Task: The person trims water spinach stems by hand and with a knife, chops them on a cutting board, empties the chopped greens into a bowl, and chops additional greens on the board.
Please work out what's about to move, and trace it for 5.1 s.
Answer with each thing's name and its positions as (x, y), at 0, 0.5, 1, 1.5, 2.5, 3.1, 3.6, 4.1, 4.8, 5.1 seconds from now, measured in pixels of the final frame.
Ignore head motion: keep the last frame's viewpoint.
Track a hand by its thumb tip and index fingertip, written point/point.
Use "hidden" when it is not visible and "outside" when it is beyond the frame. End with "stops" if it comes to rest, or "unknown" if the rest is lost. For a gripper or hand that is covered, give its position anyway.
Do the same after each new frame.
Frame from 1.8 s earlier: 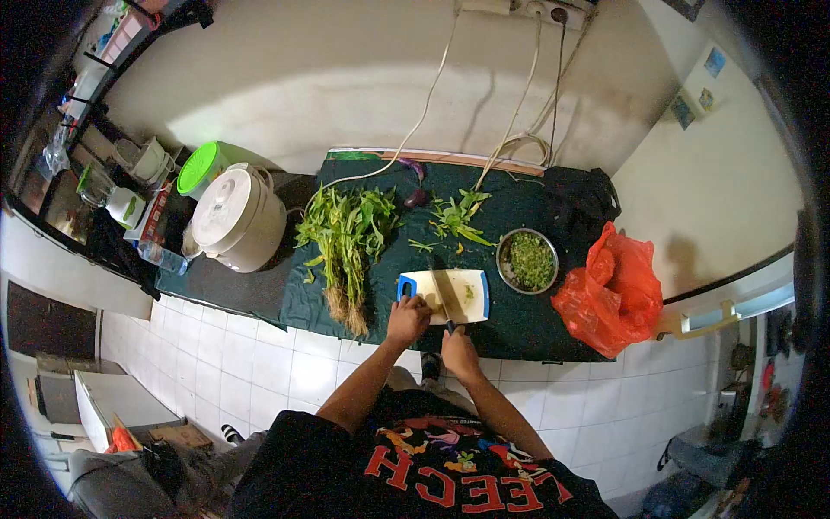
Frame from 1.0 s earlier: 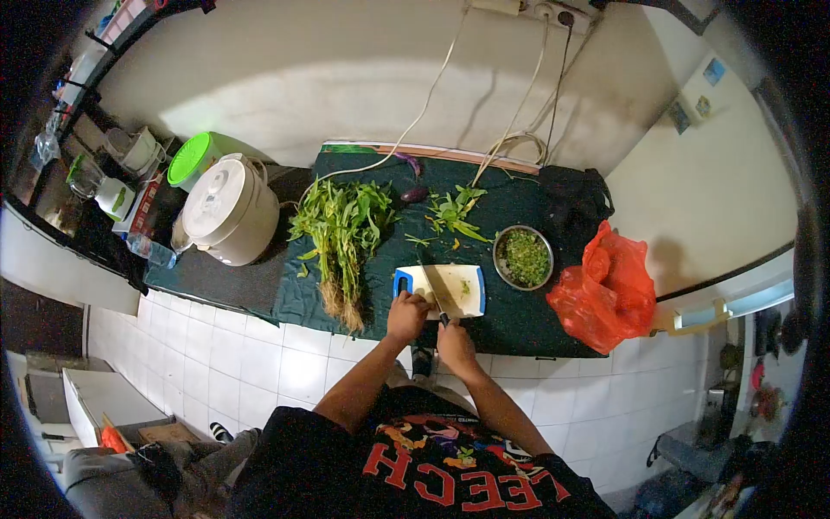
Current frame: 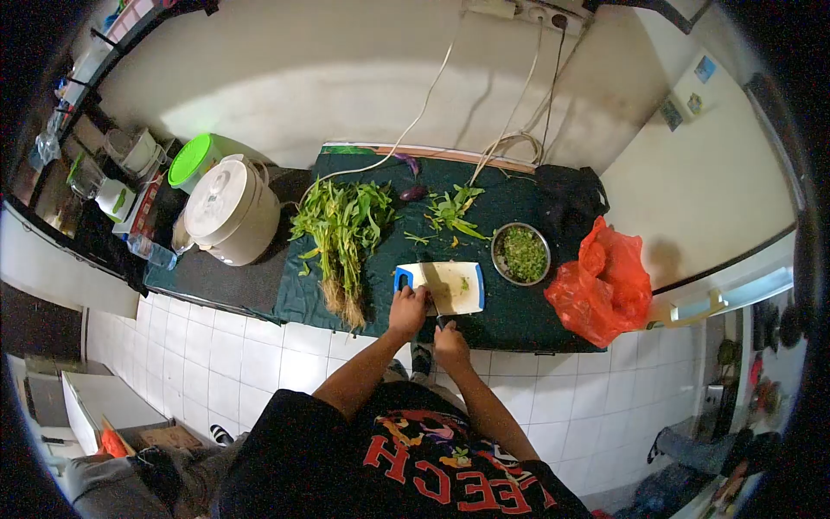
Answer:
kitchen knife with dark handle: (432, 298) (431, 295) (429, 299) (454, 306) (447, 335) (464, 326) (456, 333) (453, 320) stops
short water spinach stem: (415, 237) (415, 237) (415, 237) (415, 237) hidden (415, 245) (426, 288) (422, 292) (436, 297) (437, 295)
left hand: (422, 302)/(423, 292) (420, 303)/(422, 290) (412, 320)/(419, 300) (428, 311)/(429, 294) (412, 237)/(413, 233) (413, 250)/(411, 246) (423, 297)/(426, 291) (417, 300)/(420, 292) (429, 305)/(439, 297) (429, 304)/(438, 297)
right hand: (438, 327)/(450, 329) (434, 321)/(446, 323) (430, 327)/(442, 328) (451, 331)/(463, 335) (445, 361)/(458, 360) (461, 352)/(472, 358) (452, 358)/(465, 363) (447, 346)/(461, 353) (450, 351)/(463, 357) (444, 349)/(457, 355)

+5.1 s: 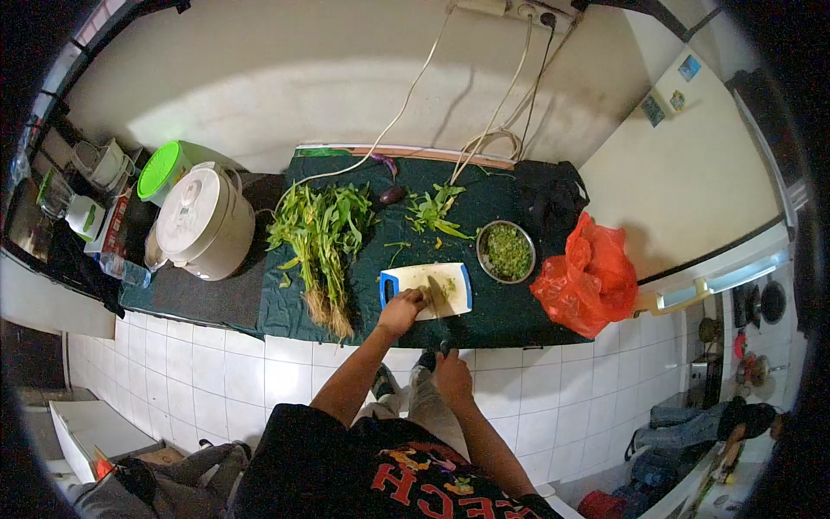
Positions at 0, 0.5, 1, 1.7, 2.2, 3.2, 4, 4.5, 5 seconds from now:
kitchen knife with dark handle: (440, 326) (438, 320) (437, 319) (432, 303) (428, 304) (426, 294) (422, 294) (421, 303) (419, 292)
left hand: (418, 309)/(427, 301) (418, 307)/(422, 302) (413, 307)/(422, 302) (413, 307)/(421, 302) (412, 303)/(416, 300) (407, 313)/(412, 307) (404, 310)/(413, 306) (404, 306)/(403, 295) (406, 308)/(359, 267)
right hand: (439, 354)/(451, 358) (437, 345)/(448, 350) (436, 347)/(448, 351) (432, 331)/(443, 335) (422, 331)/(434, 332) (424, 321)/(434, 325) (421, 322)/(431, 325) (421, 333)/(429, 340) (417, 319)/(427, 325)

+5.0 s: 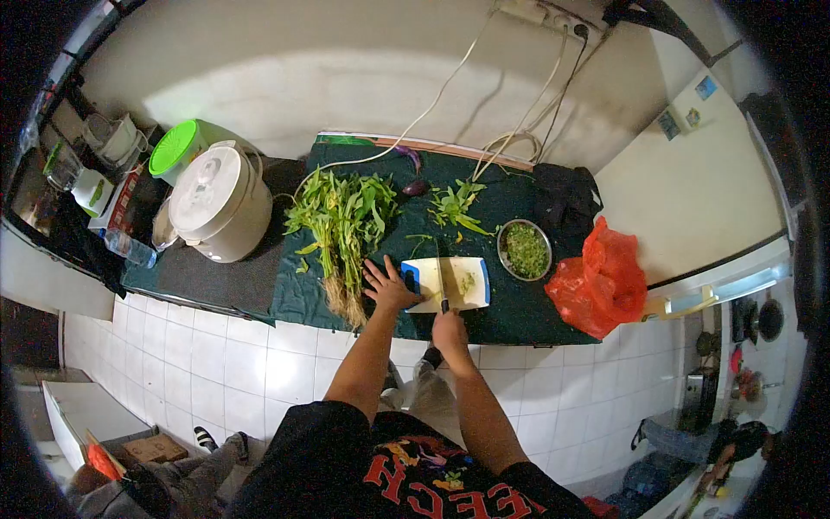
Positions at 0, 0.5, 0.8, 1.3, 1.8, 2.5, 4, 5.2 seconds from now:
kitchen knife with dark handle: (442, 284) (440, 286) (440, 282) (437, 293) (435, 291) (433, 290) (444, 305) (470, 317)
thin water spinach stem: (416, 247) (416, 247) (416, 247) (416, 247) (416, 247) (416, 247) (416, 247) (433, 265)
right hand: (439, 310)/(448, 317) (428, 319)/(439, 319) (431, 313)/(443, 315) (431, 322)/(440, 325) (430, 321)/(440, 325) (429, 319)/(439, 324) (448, 331)/(457, 326) (466, 346)/(476, 338)

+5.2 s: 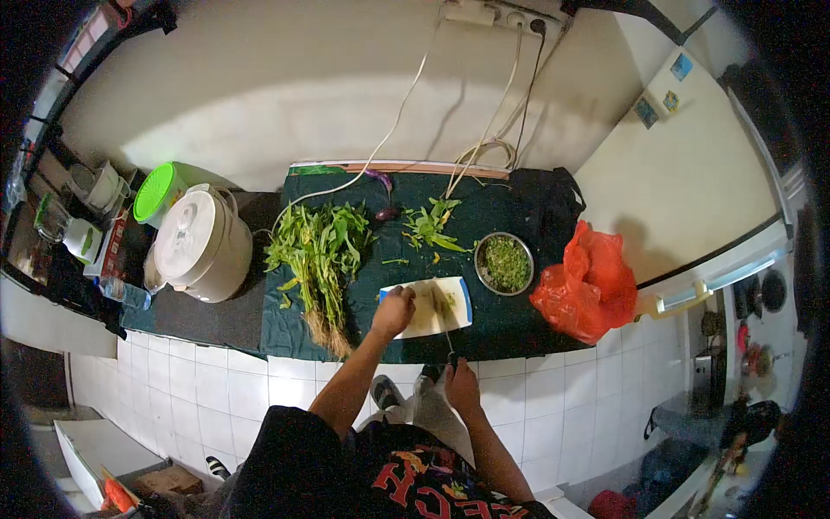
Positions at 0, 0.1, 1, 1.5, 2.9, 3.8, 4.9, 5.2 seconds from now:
kitchen knife with dark handle: (449, 341) (452, 335) (437, 335) (434, 322) (428, 310) (425, 315) (421, 310) (418, 314)
thin water spinach stem: (410, 291) (415, 304) (420, 316) (421, 318) (421, 317) (417, 321) stops
left hand: (410, 303)/(412, 296) (414, 314)/(416, 309) (408, 324)/(414, 319) (406, 327)/(416, 319) (408, 323)/(414, 318) (406, 321)/(372, 288) stops
right hand: (446, 370)/(457, 361) (451, 362)/(461, 356) (436, 360)/(449, 364) (430, 351)/(441, 354) (426, 345)/(438, 347) (422, 348)/(433, 351) (416, 341)/(427, 347) (412, 347)/(423, 350)

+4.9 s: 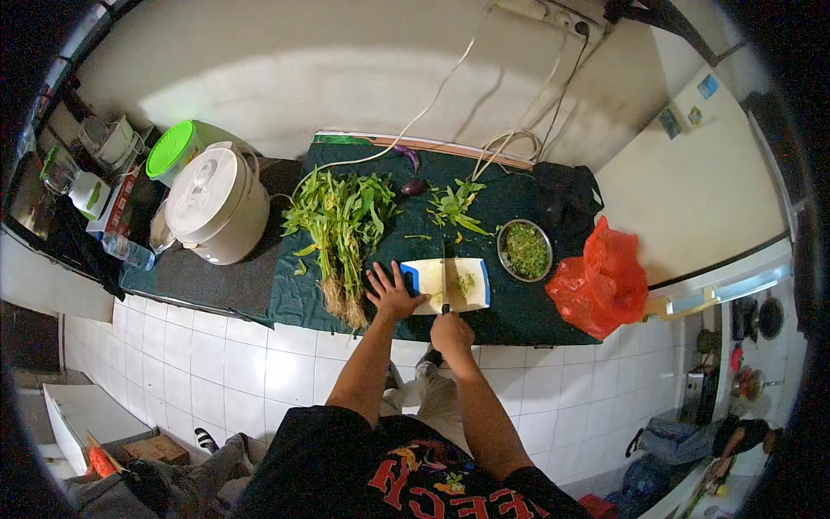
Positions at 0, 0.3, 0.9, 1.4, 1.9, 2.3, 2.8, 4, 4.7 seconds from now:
kitchen knife with dark handle: (445, 285) (441, 290) (437, 292) (435, 294) (432, 290) (430, 288) (442, 298) (466, 318) (456, 293)
green water spinach stem: (418, 237) (418, 237) (418, 237) (418, 237) (418, 237) (418, 237) (418, 237) (428, 246) (435, 292)
right hand: (437, 316)/(446, 324) (433, 322)/(442, 327) (427, 324)/(438, 328) (425, 324)/(436, 329) (427, 324)/(438, 328) (423, 324)/(435, 328) (438, 330)/(449, 335) (464, 341)/(476, 344) (458, 316)/(467, 328)

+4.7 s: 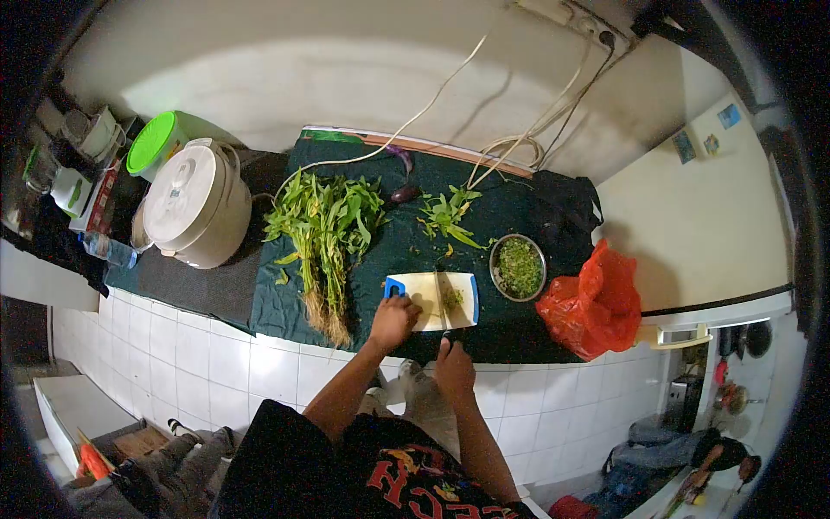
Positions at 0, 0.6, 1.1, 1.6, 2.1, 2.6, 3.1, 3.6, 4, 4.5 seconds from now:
kitchen knife with dark handle: (444, 315) (443, 320) (441, 310) (442, 302) (437, 308) (433, 308) (434, 305) (429, 307) stops
left hand: (416, 318)/(418, 312) (415, 313)/(410, 311) (411, 305)/(409, 305) (409, 306)/(407, 306) (416, 317)/(371, 272) stops
right hand: (444, 341)/(453, 351) (440, 347)/(445, 356) (441, 335)/(443, 346) (438, 328)/(443, 338) (432, 334)/(440, 340) (429, 335)/(433, 343) (429, 329)/(432, 338) (423, 333)/(427, 344) stops

